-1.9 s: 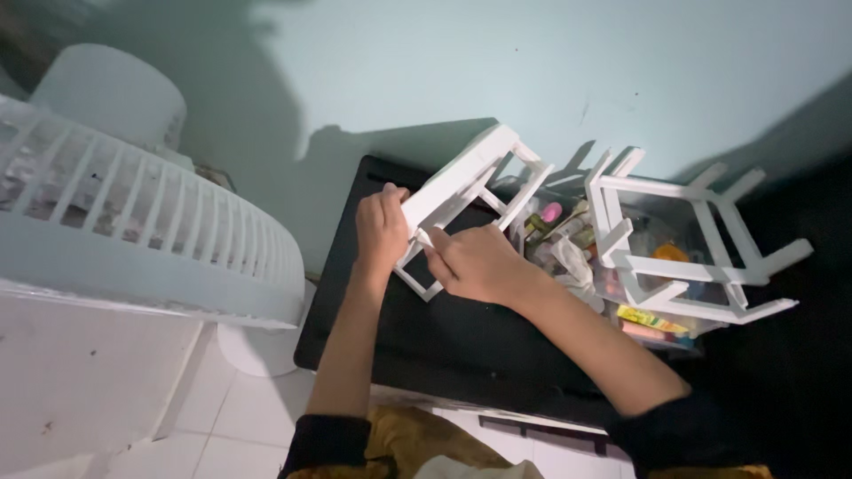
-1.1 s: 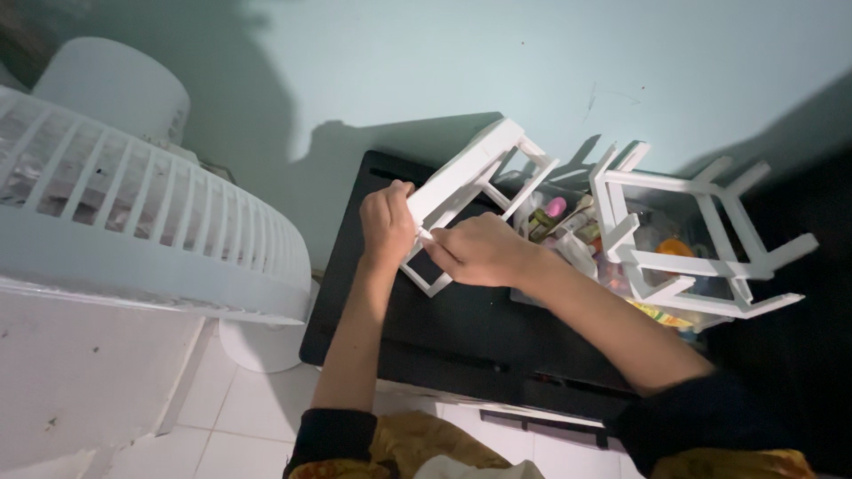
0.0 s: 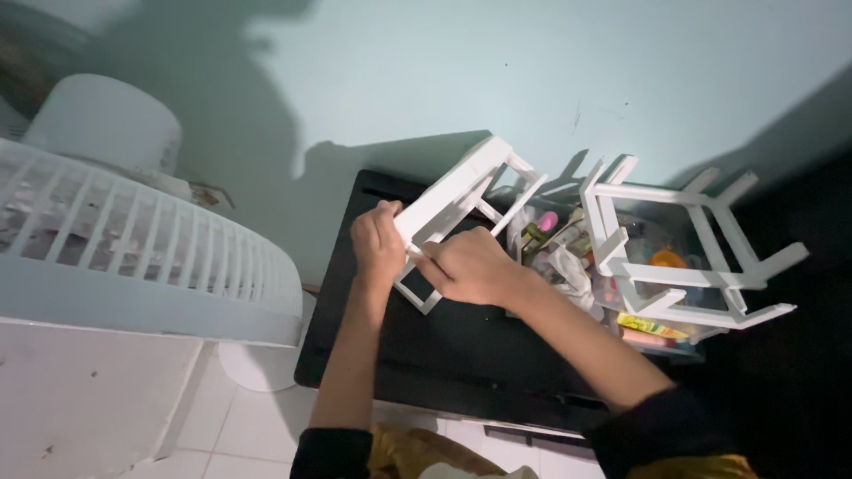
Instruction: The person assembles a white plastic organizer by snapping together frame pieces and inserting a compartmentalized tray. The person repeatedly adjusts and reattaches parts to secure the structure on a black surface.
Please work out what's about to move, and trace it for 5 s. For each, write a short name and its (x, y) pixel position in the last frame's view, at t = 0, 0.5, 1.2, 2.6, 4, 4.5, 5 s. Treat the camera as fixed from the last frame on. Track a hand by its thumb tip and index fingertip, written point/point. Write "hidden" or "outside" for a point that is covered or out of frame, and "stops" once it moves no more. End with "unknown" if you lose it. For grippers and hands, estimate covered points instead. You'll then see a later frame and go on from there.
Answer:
white organizer tray with attached frame: (453, 202) (454, 202) (447, 195) (421, 228) (535, 293) stops
white plastic four-legged frame: (682, 229) (682, 229) (682, 229) (682, 229) (682, 229) (667, 235) (703, 194)
left hand: (388, 205)/(395, 214) (403, 212)/(400, 206) (403, 199)/(393, 215) (367, 247)/(316, 211) (593, 410)/(584, 404) outside (606, 477)/(611, 453)
right hand: (422, 264)/(442, 271) (420, 263)/(438, 272) (410, 256)/(418, 257) (541, 277)/(535, 257) (656, 299)/(644, 276) (576, 265)/(594, 252) (603, 211)/(618, 228)

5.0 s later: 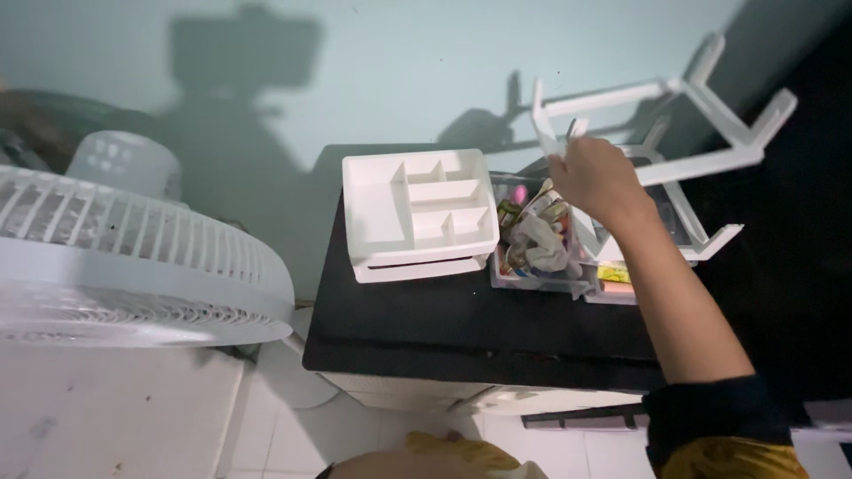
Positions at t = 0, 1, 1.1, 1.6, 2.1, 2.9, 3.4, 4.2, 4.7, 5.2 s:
white organizer tray with attached frame: (421, 213) (405, 212) (403, 224) (396, 214) (380, 216) (380, 216) (389, 209) stops
white plastic four-legged frame: (655, 126) (575, 146) (569, 136) (542, 122) (521, 186) (448, 304) (447, 296) (418, 279) (419, 298) (409, 287)
left hand: (543, 380)/(546, 358) (350, 188)/(353, 188) (345, 182)/(350, 185) (343, 180)/(348, 183) (420, 267)/(388, 224) (372, 337)/(332, 294) (340, 291)/(333, 267) (327, 266)/(331, 259) (324, 258)/(338, 274) (326, 256)/(341, 258)
right hand: (550, 159)/(572, 174) (576, 108)/(588, 125) (589, 91)/(596, 114) (663, 16)/(625, 59) (628, 107)/(614, 124) (558, 258)/(511, 229) (552, 235)/(515, 249) (512, 219)/(495, 243) (516, 234)/(497, 253) (498, 226)/(496, 205)

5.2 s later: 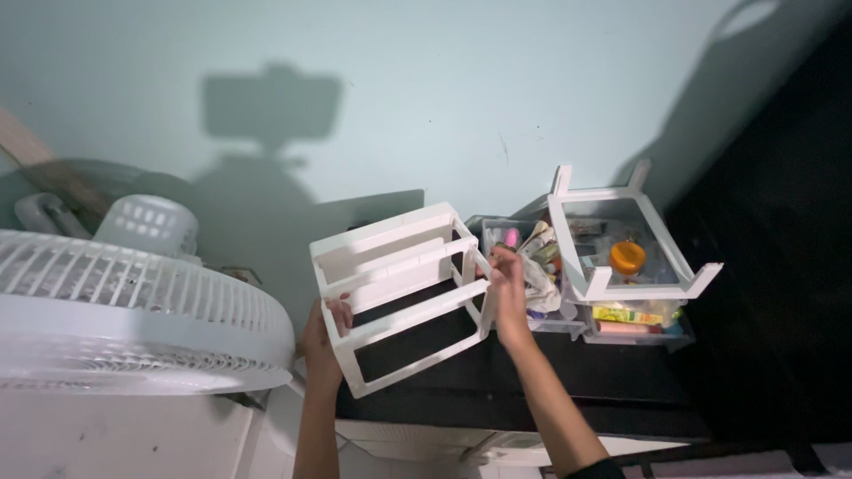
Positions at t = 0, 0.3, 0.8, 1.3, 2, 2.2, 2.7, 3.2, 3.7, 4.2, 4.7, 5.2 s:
white organizer tray with attached frame: (390, 255) (387, 250) (388, 249) (380, 260) (340, 276) (336, 276) (329, 280) (317, 284) (325, 286) (329, 281) (336, 280) (338, 282)
white plastic four-legged frame: (413, 330) (417, 326) (423, 319) (421, 327) (394, 323) (391, 327) (388, 331) (386, 329) (389, 337) (398, 336) stops
left hand: (335, 300)/(349, 302) (340, 303)/(348, 312) (330, 307)/(353, 315) (343, 323)/(348, 299) (352, 317)/(371, 302) (352, 316)/(368, 322) (348, 310)/(369, 316) (341, 311)/(362, 304) (396, 341)/(376, 296) (406, 322)/(386, 295) (399, 318)/(386, 300) (399, 320)/(384, 303)
right hand: (495, 272)/(494, 252) (493, 257)/(479, 237) (505, 252)/(477, 238) (421, 295)/(427, 266) (363, 345)/(365, 323) (365, 337)/(368, 317) (367, 325)/(371, 309) (366, 320)/(373, 313) (377, 303)/(377, 269) (389, 299)/(380, 276) (391, 307)/(378, 279) (366, 314)/(361, 281)

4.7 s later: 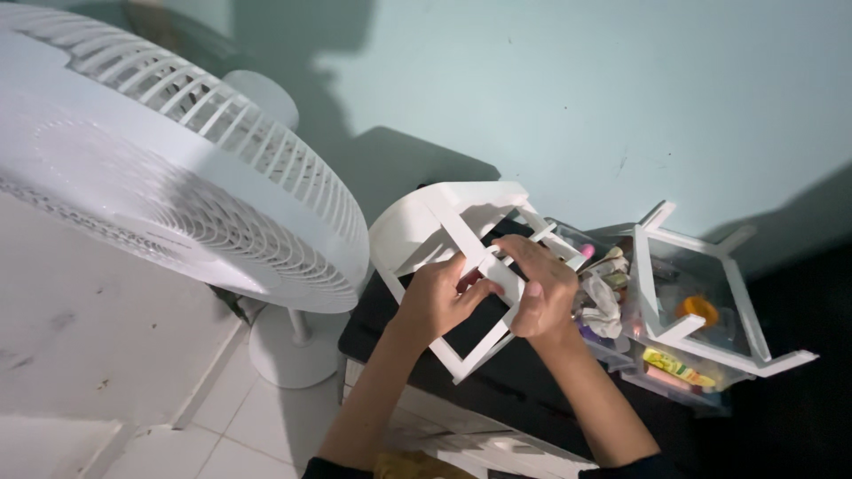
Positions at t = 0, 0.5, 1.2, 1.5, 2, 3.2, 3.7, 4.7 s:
white organizer tray with attached frame: (446, 226) (444, 229) (443, 230) (450, 215) (459, 228) (466, 193) stops
white plastic four-legged frame: (501, 298) (501, 301) (497, 293) (506, 279) (513, 285) (540, 246) (552, 244) (560, 246)
left hand: (496, 286)/(487, 264) (493, 288)/(480, 266) (485, 289)/(481, 261) (482, 289)/(471, 251) (418, 295)/(431, 288) (465, 219)/(482, 229) (495, 200)/(514, 198) (484, 205)/(503, 213)
right hand: (533, 276)/(504, 242) (496, 273)/(492, 238) (510, 260)/(496, 245) (498, 265)/(477, 240) (620, 199)/(575, 212) (537, 246)/(526, 255) (547, 232)/(529, 237) (544, 232)/(519, 210)

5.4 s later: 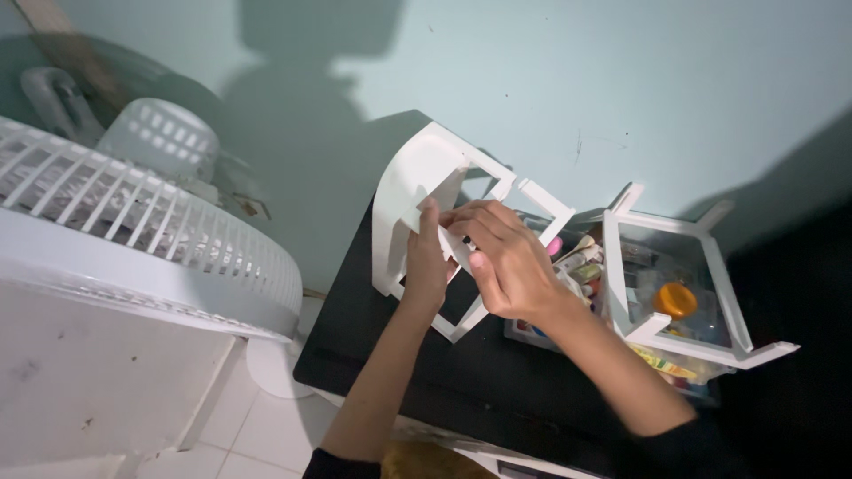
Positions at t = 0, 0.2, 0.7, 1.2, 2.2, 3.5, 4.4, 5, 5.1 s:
white organizer tray with attached frame: (423, 190) (423, 193) (430, 191) (428, 189) (428, 185) (430, 189) (402, 195) (372, 239) (374, 237)
white plastic four-legged frame: (499, 259) (503, 258) (504, 259) (498, 258) (494, 252) (488, 255) (479, 245) (462, 242) (462, 249)
left hand: (428, 203)/(466, 212) (430, 209)/(466, 213) (426, 206)/(474, 206) (431, 204)/(476, 203) (433, 206)/(477, 201) (428, 200)/(456, 202) (393, 229)/(440, 216) (412, 331)/(409, 348) (403, 321)/(397, 331)
right hand: (475, 246)/(452, 233) (494, 242)/(461, 229) (492, 250)/(482, 267) (484, 267)/(478, 270) (464, 271)/(470, 265) (465, 244)/(451, 220) (519, 146)/(496, 201) (443, 250)/(472, 280) (444, 260)/(468, 289)

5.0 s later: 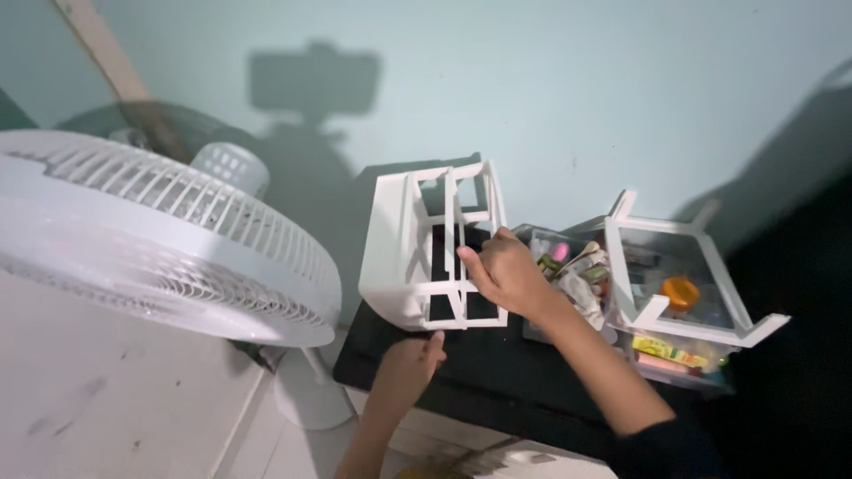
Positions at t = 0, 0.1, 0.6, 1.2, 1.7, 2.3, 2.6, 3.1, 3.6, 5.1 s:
white organizer tray with attached frame: (403, 246) (403, 247) (408, 234) (418, 220) (418, 216) (412, 214) (417, 216) (424, 214) (428, 220) (430, 218)
white plastic four-legged frame: (479, 243) (480, 250) (483, 265) (488, 253) (488, 253) (487, 243) (492, 247) (497, 246) (488, 253) (488, 252)
left hand: (439, 335)/(436, 355) (432, 321)/(426, 334) (443, 266)/(429, 288) (432, 258)/(428, 284) (435, 256)/(430, 280) (437, 262)/(430, 280) (438, 269)/(435, 285) (437, 267)/(439, 271) (473, 316)/(432, 291) (471, 321)/(442, 298)
right hand: (464, 250)/(490, 278) (465, 259)/(487, 286) (464, 273)/(465, 302) (451, 278)/(480, 303) (453, 283)/(479, 305) (453, 262)/(454, 258) (447, 276)/(444, 268) (455, 262)/(447, 268) (447, 253)/(433, 259) (456, 283)/(449, 278)

